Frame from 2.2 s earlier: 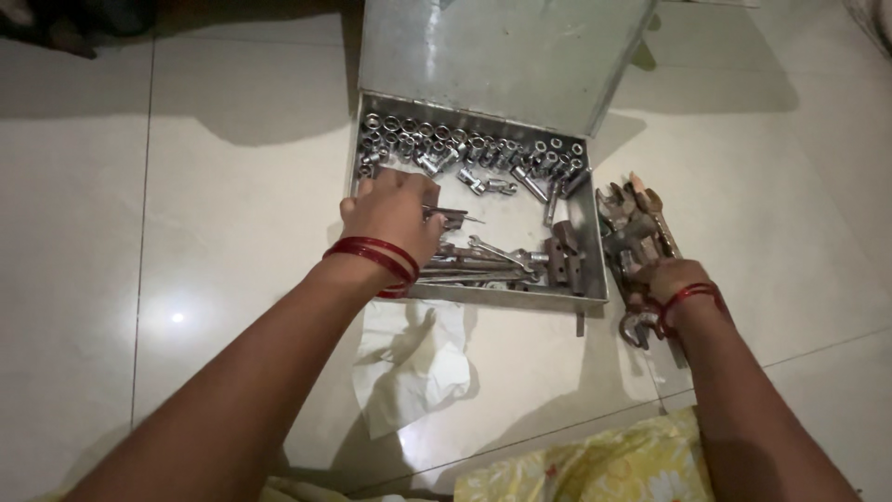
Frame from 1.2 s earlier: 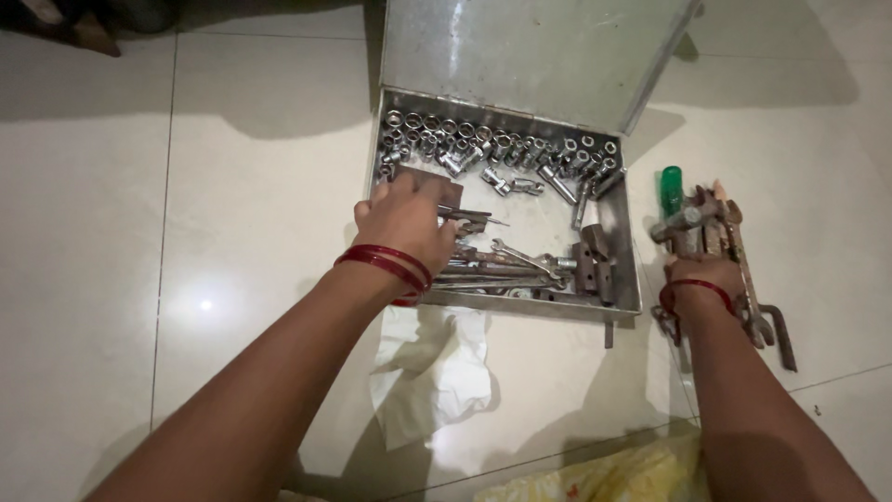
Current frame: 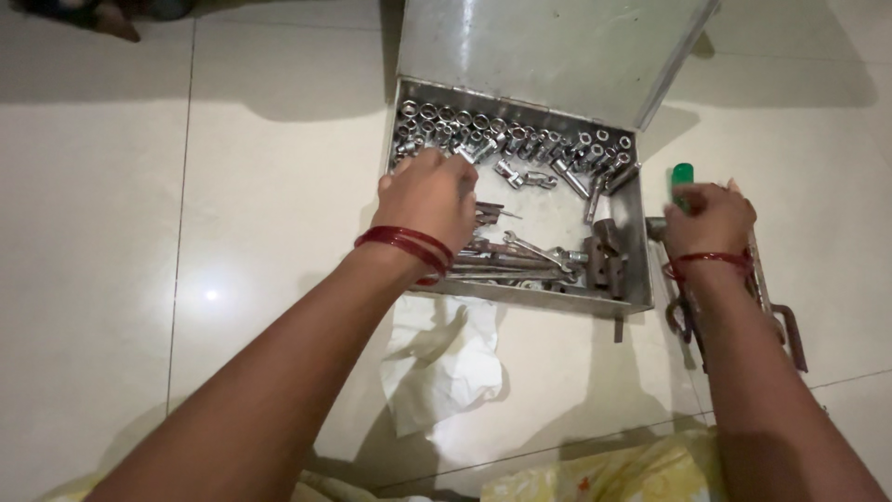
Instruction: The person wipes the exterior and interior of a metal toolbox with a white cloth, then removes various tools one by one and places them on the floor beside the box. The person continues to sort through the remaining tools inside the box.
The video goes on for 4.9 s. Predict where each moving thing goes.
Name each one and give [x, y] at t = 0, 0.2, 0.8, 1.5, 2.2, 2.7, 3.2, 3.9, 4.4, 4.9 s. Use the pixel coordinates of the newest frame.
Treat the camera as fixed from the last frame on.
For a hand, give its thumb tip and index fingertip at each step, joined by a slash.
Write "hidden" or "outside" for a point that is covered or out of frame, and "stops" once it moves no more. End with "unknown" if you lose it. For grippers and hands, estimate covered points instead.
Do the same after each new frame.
small silver wrench: [537, 251] [537, 251] [522, 241] [620, 193] [658, 280] stops
long ring spanner: [510, 252] [510, 252] [510, 252] [510, 252] [510, 252] [482, 238] [487, 234] [501, 217] [680, 205] [695, 255]
left hand: [467, 197]/[469, 185] [469, 195]/[473, 185] [467, 201]/[469, 189] [464, 201]/[468, 193] [466, 207]/[470, 192] [464, 212]/[466, 202] [465, 214]/[467, 204] [464, 197]/[471, 192] [451, 172]/[458, 164] [478, 187]/[481, 180]
right hand: [668, 206]/[675, 194] [593, 217]/[591, 207] [536, 250]/[533, 233] [624, 199]/[623, 193] [654, 204]/[652, 197] [491, 249]/[488, 234] [500, 248]/[498, 241] [525, 218]/[526, 216] [702, 223]/[698, 224] [700, 263]/[690, 270]

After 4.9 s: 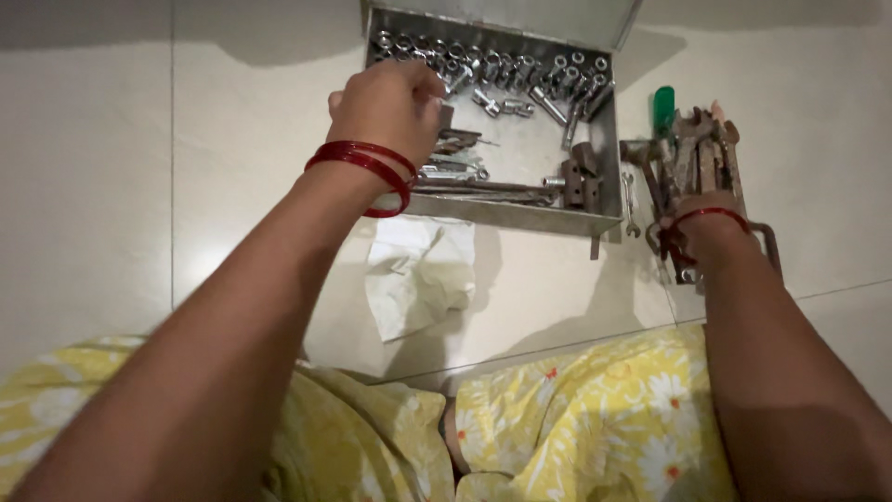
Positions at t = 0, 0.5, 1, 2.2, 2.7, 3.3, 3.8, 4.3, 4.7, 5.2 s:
long ring spanner: [668, 179] [664, 191] [661, 173] [617, 154] stops
thin rusty round file: [481, 187] [481, 187] [481, 187] [468, 193] [467, 191] [497, 141] [683, 21] [667, 107] [632, 141] hidden
left hand: [432, 102]/[435, 96] [431, 115]/[437, 111] [432, 121]/[439, 116] [437, 125]/[444, 116] [436, 125]/[443, 119] [436, 124]/[443, 118] [438, 123]/[441, 117] [437, 129]/[440, 121] [437, 133]/[441, 121] [441, 138]/[444, 121]
right hand: [682, 194]/[673, 202] [696, 246]/[697, 233] [696, 215]/[701, 209] [518, 209]/[511, 189] [520, 197]/[516, 191] [551, 167]/[549, 160] [654, 120]/[665, 109] [676, 164]/[671, 158] [646, 190]/[641, 184] [554, 175]/[550, 166]

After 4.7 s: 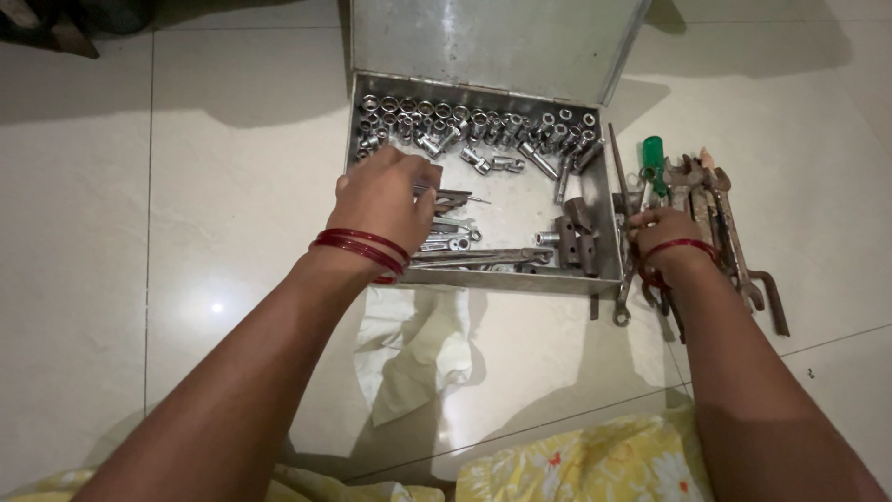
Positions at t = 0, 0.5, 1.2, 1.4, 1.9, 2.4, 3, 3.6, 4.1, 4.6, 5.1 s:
pair of chrome extension bars: [474, 255] [474, 255] [455, 252] [453, 252] [452, 253] [457, 242] [466, 209] [460, 245] [517, 170] [681, 256] [636, 237]
left hand: [430, 196]/[432, 183] [434, 200]/[436, 182] [433, 203]/[432, 184] [432, 205]/[431, 187] [433, 206]/[431, 190] [433, 200]/[434, 187] [428, 177]/[407, 104] [427, 180]/[416, 113] [429, 175]/[414, 107] [429, 173]/[416, 109] [428, 176]/[417, 116]
right hand: [638, 233]/[632, 227] [547, 226]/[542, 217] [492, 269]/[492, 244] [490, 267]/[483, 247] [485, 263]/[480, 248] [490, 247]/[486, 238] [521, 210]/[524, 203] [505, 267]/[508, 243] [585, 210]/[581, 202] [726, 232]/[711, 228] [642, 216]/[637, 218]

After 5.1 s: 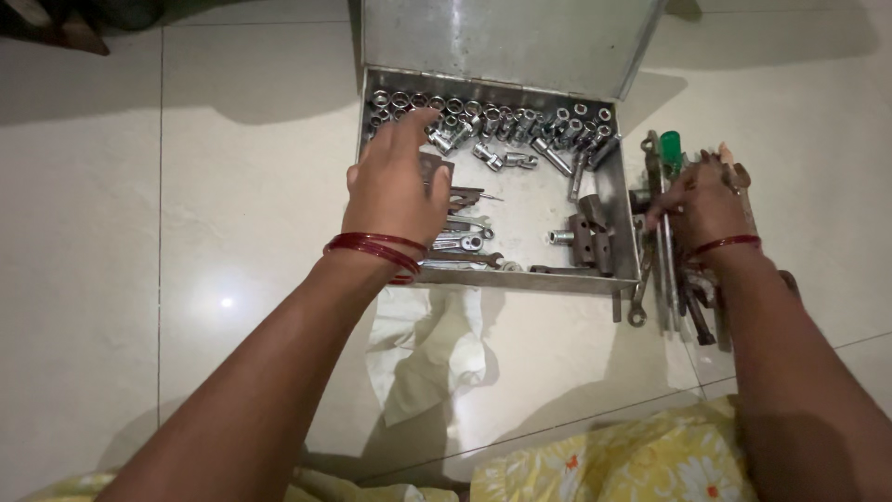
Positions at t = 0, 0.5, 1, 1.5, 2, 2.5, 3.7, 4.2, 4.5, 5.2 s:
pair of chrome extension bars: [663, 240] [654, 302] stops
rusty open-ended wrench: [464, 257] [464, 257] [464, 257] [464, 257] [460, 274] [458, 269] [676, 240] [653, 217] [654, 209] [654, 209]
left hand: [442, 174]/[430, 111] [443, 179]/[435, 123] [460, 175]/[461, 141] [459, 198]/[464, 169] [441, 194]/[443, 171] [436, 194]/[437, 174] [433, 198]/[438, 185] [433, 197]/[436, 184] [427, 190]/[430, 176] [438, 171]/[441, 152]
right hand: [661, 213]/[655, 214] [673, 222]/[652, 228] [637, 204]/[623, 192] [522, 249]/[518, 234] [513, 272]/[504, 263] [514, 269]/[503, 263] [686, 242]/[691, 251] [663, 236]/[678, 254] [647, 219]/[657, 220] [466, 229]/[456, 210]

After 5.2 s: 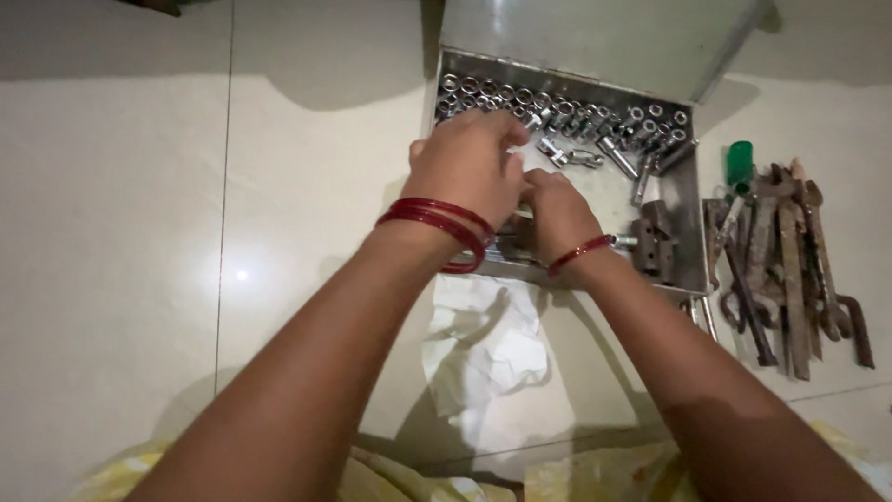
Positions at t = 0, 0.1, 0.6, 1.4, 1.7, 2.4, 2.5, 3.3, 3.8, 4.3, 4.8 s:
dark metal drill bit: [524, 199] [523, 200] [518, 202] [641, 182] [747, 200] [727, 227] [714, 224] stops
short chrome socket: [624, 241] [624, 241] [624, 241] [624, 241] [624, 241] [624, 241] [624, 241] [620, 242] [734, 205] hidden hidden
rusty tubular socket: [656, 216] [656, 216] [656, 216] [656, 216] [656, 216] [656, 216] [656, 216] [656, 216] [656, 216] [656, 216] [636, 217]
left hand: [515, 160]/[519, 141] [514, 161]/[518, 141] [506, 167]/[510, 148] [468, 181]/[489, 162] [479, 192]/[491, 177] [489, 202]/[490, 185] [489, 201]/[491, 185] [489, 205]/[490, 190] stops
right hand: [521, 224]/[512, 204] [512, 229]/[501, 197] [512, 225]/[510, 209] [685, 210]/[687, 192] [765, 238]/[775, 237] [752, 242]/[759, 238] [755, 223]/[768, 216] [617, 259]/[618, 229] [734, 213]/[752, 210] [682, 215]/[690, 206] [623, 230]/[632, 203]

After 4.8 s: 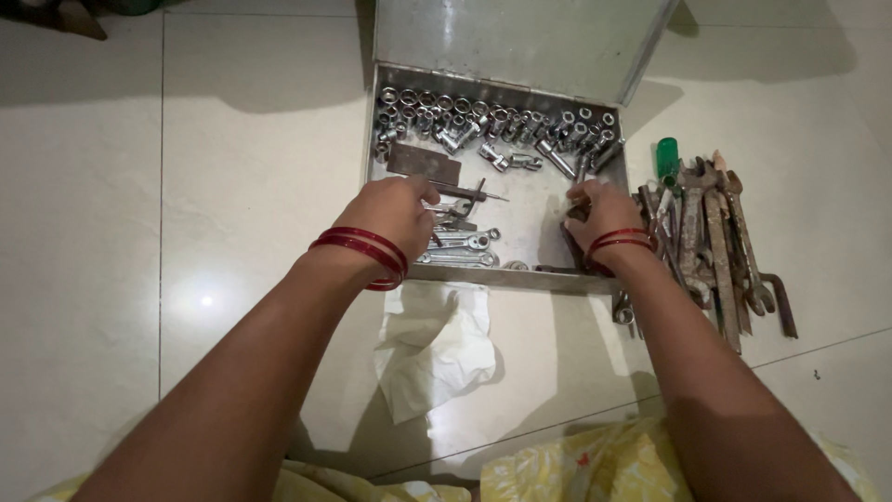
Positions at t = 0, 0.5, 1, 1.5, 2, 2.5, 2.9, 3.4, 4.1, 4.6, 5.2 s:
metal toolbox: [499, 177] [499, 177] [499, 177] [499, 177] [499, 177] [499, 177] [499, 177] [499, 177] [483, 178] [478, 185] [485, 188]
rusty tubular socket: [580, 212] [577, 217] [583, 211] [592, 203] [697, 231] [676, 219] hidden hidden hidden hidden hidden
small rusty flat metal tool: [618, 305] [618, 305] [618, 305] [618, 305] [618, 305] [618, 305] [618, 305] [618, 305] [618, 305] [618, 305] [637, 180]
left hand: [423, 215]/[428, 202] [425, 216]/[429, 203] [423, 217]/[427, 204] [426, 217]/[429, 205] [424, 217]/[427, 206] [423, 218]/[426, 207] [425, 228]/[430, 220] [397, 248]/[405, 227] [384, 258]/[375, 232] [408, 273]/[394, 269] [416, 237]/[403, 224]
right hand: [567, 225]/[574, 198] [557, 239]/[576, 205] [574, 218]/[582, 215] [592, 188]/[605, 176] [710, 222]/[708, 215] [670, 248]/[670, 216] [673, 228]/[679, 206] [643, 235]/[633, 214] [622, 224]/[616, 202] [626, 208]/[617, 186] [632, 198]/[630, 175]

